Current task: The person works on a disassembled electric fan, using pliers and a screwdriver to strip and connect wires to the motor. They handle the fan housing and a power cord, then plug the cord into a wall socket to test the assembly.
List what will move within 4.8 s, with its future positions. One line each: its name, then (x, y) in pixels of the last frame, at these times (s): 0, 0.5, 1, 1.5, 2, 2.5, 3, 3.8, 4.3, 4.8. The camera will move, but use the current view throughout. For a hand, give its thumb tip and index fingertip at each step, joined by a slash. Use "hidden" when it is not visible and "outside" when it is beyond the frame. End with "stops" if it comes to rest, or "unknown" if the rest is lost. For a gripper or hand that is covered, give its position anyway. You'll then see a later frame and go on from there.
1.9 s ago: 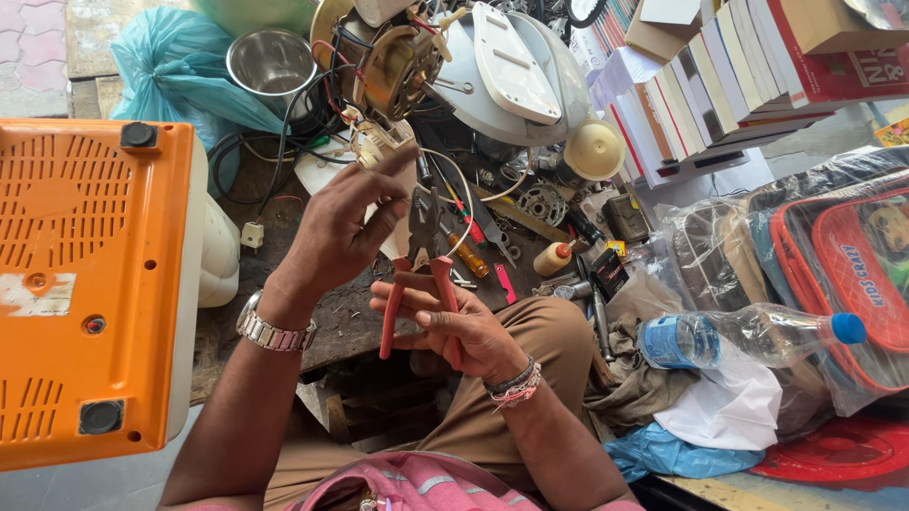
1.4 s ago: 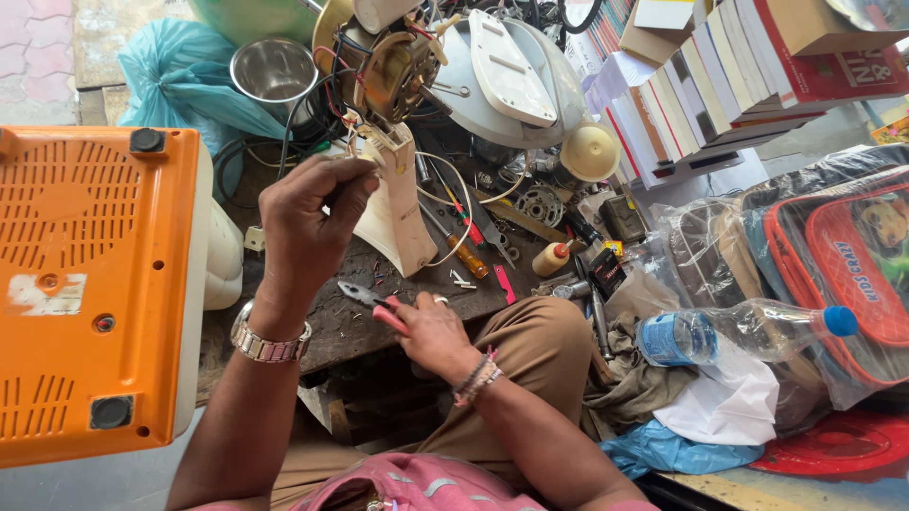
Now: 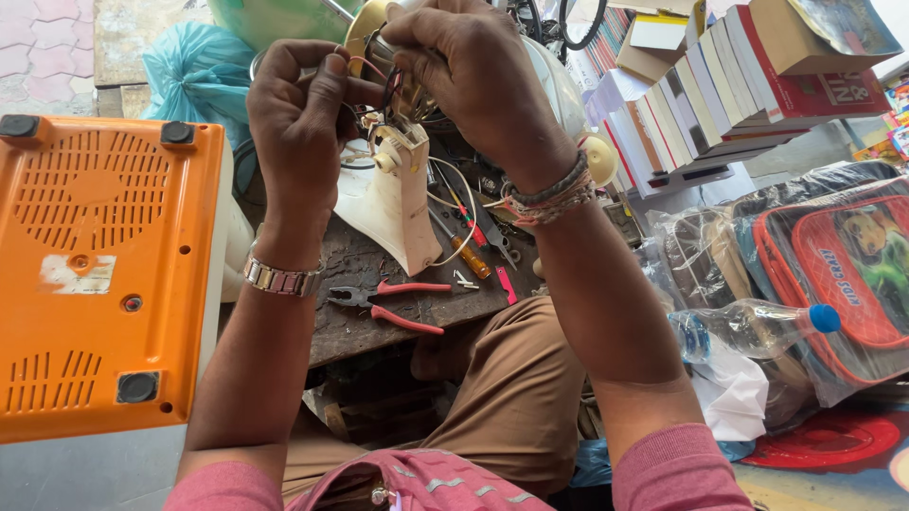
left hand: (337, 56)/(343, 57) (355, 36)/(355, 39) (398, 46)/(398, 27) (394, 33)/(389, 20) (395, 43)/(397, 42) (396, 43)/(402, 33) (394, 46)/(404, 35) (402, 49)/(405, 40) (405, 56)/(406, 47) (397, 55)/(398, 42)
right hand: (399, 58)/(394, 30) (386, 58)/(394, 49) (426, 49)/(434, 35) (429, 53)/(423, 30) (415, 36)/(422, 25) (427, 49)/(410, 20) (438, 46)/(451, 18) (427, 39)/(429, 42) (422, 42)/(425, 41) (440, 67)/(433, 38)

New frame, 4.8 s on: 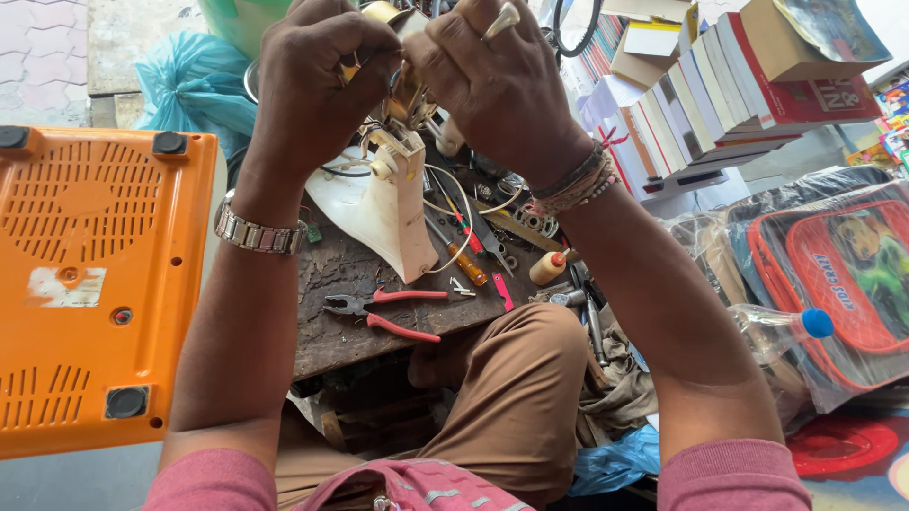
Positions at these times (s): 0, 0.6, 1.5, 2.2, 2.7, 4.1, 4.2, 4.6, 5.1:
white cylindrical capacitor: (412, 26) (413, 21) (414, 24) (437, 126) (488, 19) hidden hidden hidden hidden
left hand: (389, 60)/(389, 47) (382, 59)/(385, 46) (386, 58)/(386, 49) (313, 193)/(284, 169) (340, 297)/(338, 281) (342, 288)/(327, 259) (337, 253)/(315, 222) (328, 187)/(309, 152) (325, 184)/(317, 160)
right hand: (432, 72)/(424, 43) (437, 57)/(428, 33) (439, 69)/(425, 34) (441, 153)/(470, 84) (498, 36)/(506, 16) (451, 225)/(458, 203) (454, 225)/(476, 189) (452, 219)/(451, 200) (449, 220)/(449, 203)

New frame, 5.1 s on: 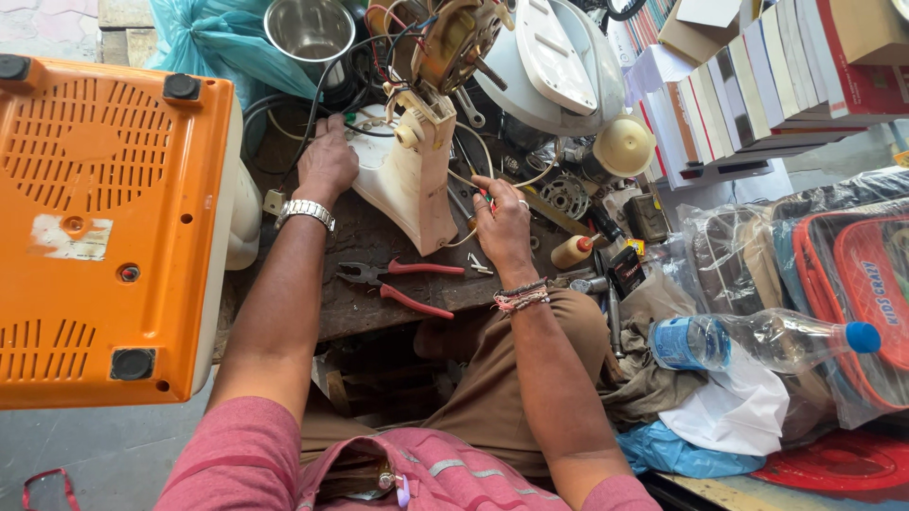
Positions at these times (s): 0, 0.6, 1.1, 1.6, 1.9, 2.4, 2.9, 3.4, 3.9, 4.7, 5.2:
white power cord with plug: (487, 168) (487, 168) (487, 168) (487, 168) (487, 168) (487, 168) (488, 181) (505, 174) (524, 242) (542, 180) (573, 189)
green-handled screwdriver: (348, 121) hidden hidden hidden hidden (343, 224) (347, 247) (349, 256) (351, 268) stops
left hand: (347, 147)/(341, 120) (324, 152)/(307, 122) (332, 162)/(326, 163) (352, 202)/(345, 194) (348, 202)/(328, 179) (337, 222)/(333, 207) (327, 257)/(330, 249) (356, 253)/(353, 237) (460, 232)/(448, 208) (431, 218)/(399, 157) (429, 208)/(397, 158)
right hand: (475, 197)/(477, 179) (471, 200)/(472, 187) (467, 199)/(468, 187) (420, 228)/(419, 220) (422, 227)/(421, 218) (436, 219)/(437, 213) (471, 194)/(493, 176) (499, 180)/(485, 181) (509, 253)/(506, 262) (513, 184)/(511, 182) (560, 170)/(553, 179)

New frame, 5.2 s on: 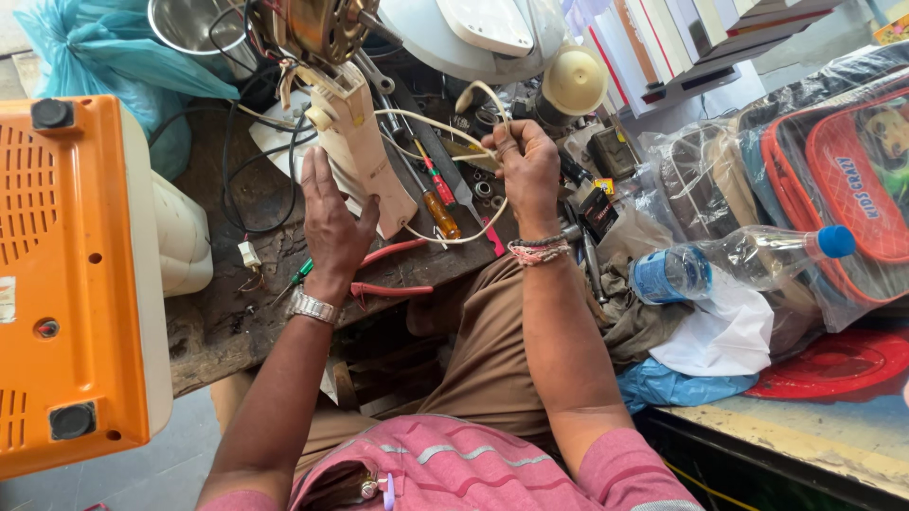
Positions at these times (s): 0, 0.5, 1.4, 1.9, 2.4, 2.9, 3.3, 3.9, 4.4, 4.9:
white power cord with plug: (493, 148) (483, 151) (489, 153) (503, 174) (510, 239) (531, 300) (539, 310) (532, 286) (535, 262) (529, 248)
left hand: (370, 195)/(319, 149) (471, 207)/(469, 186) (449, 194)/(449, 183) (458, 169)/(466, 133) (458, 234)/(452, 204) (376, 212)/(319, 179) (381, 184)/(305, 131) (259, 149)/(255, 143) (231, 99)/(231, 90) (183, 42)/(179, 33)
right hand: (496, 127)/(493, 138) (487, 139)/(494, 157) (494, 134)/(498, 151) (506, 184)/(508, 204) (542, 235)/(523, 229) (574, 318)/(551, 305) (610, 372)/(594, 374) (568, 348)/(569, 349) (507, 331)/(510, 332) (506, 327)/(510, 326)

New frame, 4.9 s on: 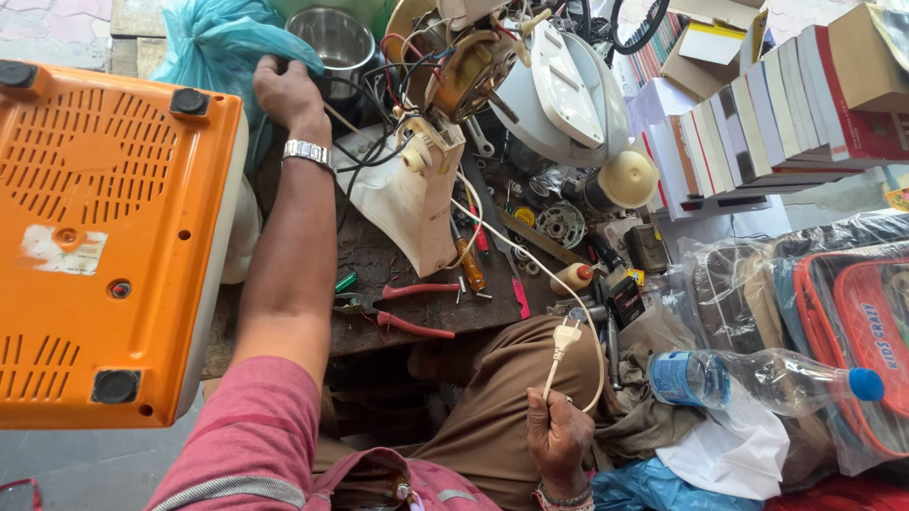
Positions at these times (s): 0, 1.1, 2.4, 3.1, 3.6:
white power cord with plug: (575, 319) (569, 322) (587, 448) (579, 455) (547, 392)
blue plastic bag: (227, 45) (244, 115) stops
steel cup: (334, 48) (338, 37) (323, 91) stops
left hand: (296, 54)/(295, 45) (367, 70)/(371, 56) (415, 351)/(413, 291) (415, 353)/(397, 286) (412, 373)/(403, 303)
right hand: (532, 391)/(535, 390) (531, 391)/(533, 391) outside outside outside/(537, 496)

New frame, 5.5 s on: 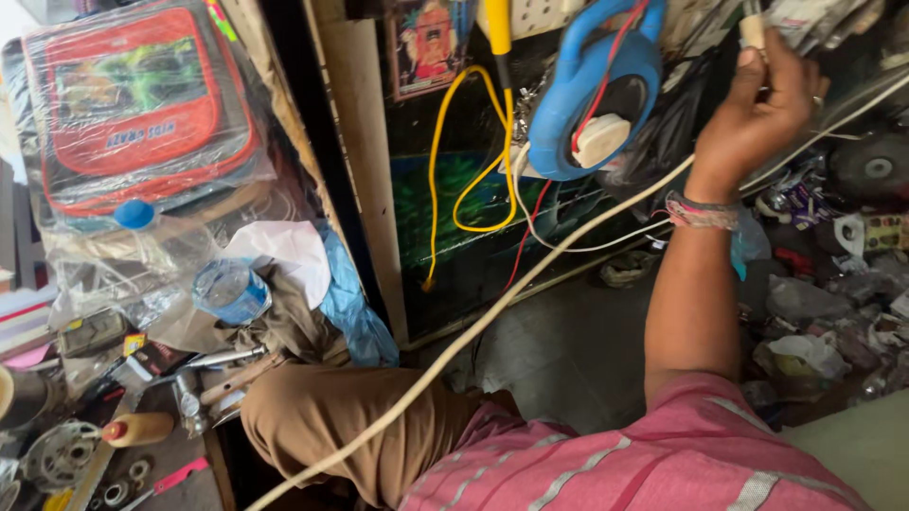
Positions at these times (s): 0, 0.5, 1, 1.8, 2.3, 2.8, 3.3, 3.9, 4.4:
white power cord with plug: (547, 263) (550, 285) (372, 396) outside stops
right hand: (751, 54)/(767, 32) (773, 80)/(779, 54) (490, 219)/(487, 201) outside outside outside outside outside outside

